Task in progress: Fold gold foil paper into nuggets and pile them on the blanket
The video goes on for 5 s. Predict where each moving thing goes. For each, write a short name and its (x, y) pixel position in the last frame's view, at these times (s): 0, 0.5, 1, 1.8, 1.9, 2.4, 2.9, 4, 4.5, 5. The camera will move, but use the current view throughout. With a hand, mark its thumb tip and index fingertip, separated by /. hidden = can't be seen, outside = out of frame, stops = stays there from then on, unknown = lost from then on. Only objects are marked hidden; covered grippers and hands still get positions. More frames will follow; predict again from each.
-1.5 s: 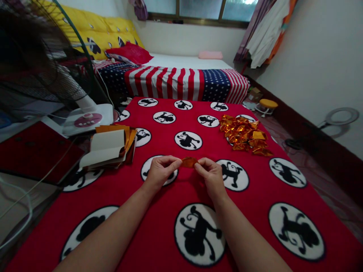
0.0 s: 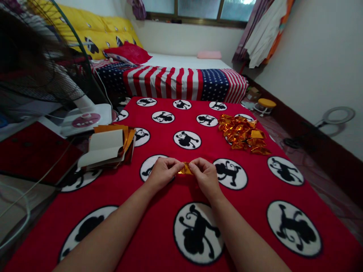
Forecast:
folded gold foil nugget: (185, 168) (185, 160) (187, 160) (185, 167) (186, 166) (192, 157) (194, 158) (182, 157) (185, 158) (186, 160)
left hand: (185, 164)/(183, 172) (182, 157)/(181, 164) (183, 158)/(183, 164) (184, 162)/(182, 169) (184, 161)/(182, 169) (178, 156)/(177, 155) (163, 147)/(160, 160) (176, 152)/(171, 165) (182, 163)/(184, 157) (182, 162)/(184, 158)
right hand: (189, 163)/(190, 169) (191, 158)/(190, 162) (192, 160)/(194, 170) (188, 161)/(190, 172) (189, 161)/(190, 171) (201, 155)/(201, 164) (200, 156)/(200, 166) (193, 156)/(197, 155) (194, 157)/(194, 158) (190, 161)/(192, 159)

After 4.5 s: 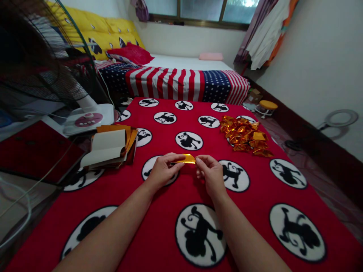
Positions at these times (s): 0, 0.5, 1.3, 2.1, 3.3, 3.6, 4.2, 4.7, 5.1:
folded gold foil nugget: (187, 159) (188, 162) (190, 163) (188, 165) (188, 167) (188, 168) stops
left hand: (185, 164)/(187, 158) (184, 164)/(186, 159) (180, 167)/(190, 161) (180, 165)/(185, 161) (177, 165)/(175, 167) (177, 166)/(175, 170) (178, 169)/(176, 174) stops
right hand: (197, 158)/(196, 159) (193, 163)/(194, 161) (190, 166)/(191, 162) (197, 166)/(194, 166) (198, 166)/(197, 171) (198, 168)/(198, 174) (200, 169)/(200, 176) stops

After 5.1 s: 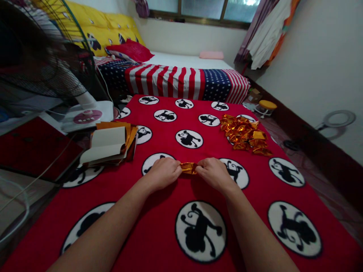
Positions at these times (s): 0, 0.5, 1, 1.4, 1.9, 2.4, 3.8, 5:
right hand: (200, 167)/(201, 175) (200, 168)/(202, 176) (199, 169)/(202, 176) (200, 169)/(202, 176) (200, 168)/(202, 177) (199, 168)/(202, 177) (201, 159)/(205, 171) (199, 168)/(201, 174)

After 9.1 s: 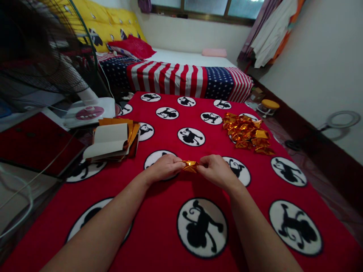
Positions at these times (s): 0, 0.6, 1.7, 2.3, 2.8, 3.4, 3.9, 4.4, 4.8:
folded gold foil nugget: (190, 165) (190, 164) (190, 164) (190, 164) (192, 157) (221, 148) (219, 148) (220, 130) (222, 115)
left hand: (184, 165)/(176, 174) (183, 161)/(176, 170) (183, 163)/(176, 171) (184, 163)/(177, 172) (185, 152)/(178, 166) stops
right hand: (201, 167)/(204, 173) (202, 165)/(204, 172) (200, 165)/(204, 172) (200, 165)/(204, 173) (203, 157)/(204, 161) (232, 149)/(235, 143) (230, 150)/(229, 148) (230, 132)/(229, 133) (233, 114)/(232, 114)

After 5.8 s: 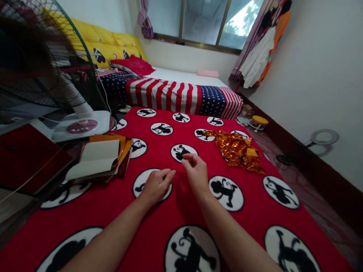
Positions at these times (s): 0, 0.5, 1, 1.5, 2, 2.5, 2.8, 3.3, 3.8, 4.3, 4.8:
gold foil sheet with white back: (96, 159) (96, 159) (98, 157) (164, 151) (178, 197) (175, 190) (175, 189) (172, 186) (172, 190) stops
left hand: (175, 171)/(168, 183) (160, 166)/(155, 174) (102, 174)/(105, 163) (149, 170)/(158, 163) (167, 209)/(176, 206) (167, 192)/(170, 191) (167, 188)/(165, 186) (167, 183)/(165, 177) (167, 183)/(167, 183) (166, 182)/(167, 183) (166, 181)/(165, 187)
right hand: (185, 158)/(184, 155) (179, 174)/(176, 172) (177, 176)/(173, 176) (191, 169)/(182, 171) (187, 175)/(187, 169) (188, 204)/(184, 198) (184, 188)/(185, 186) (181, 184)/(187, 173) (183, 180)/(184, 187) stops

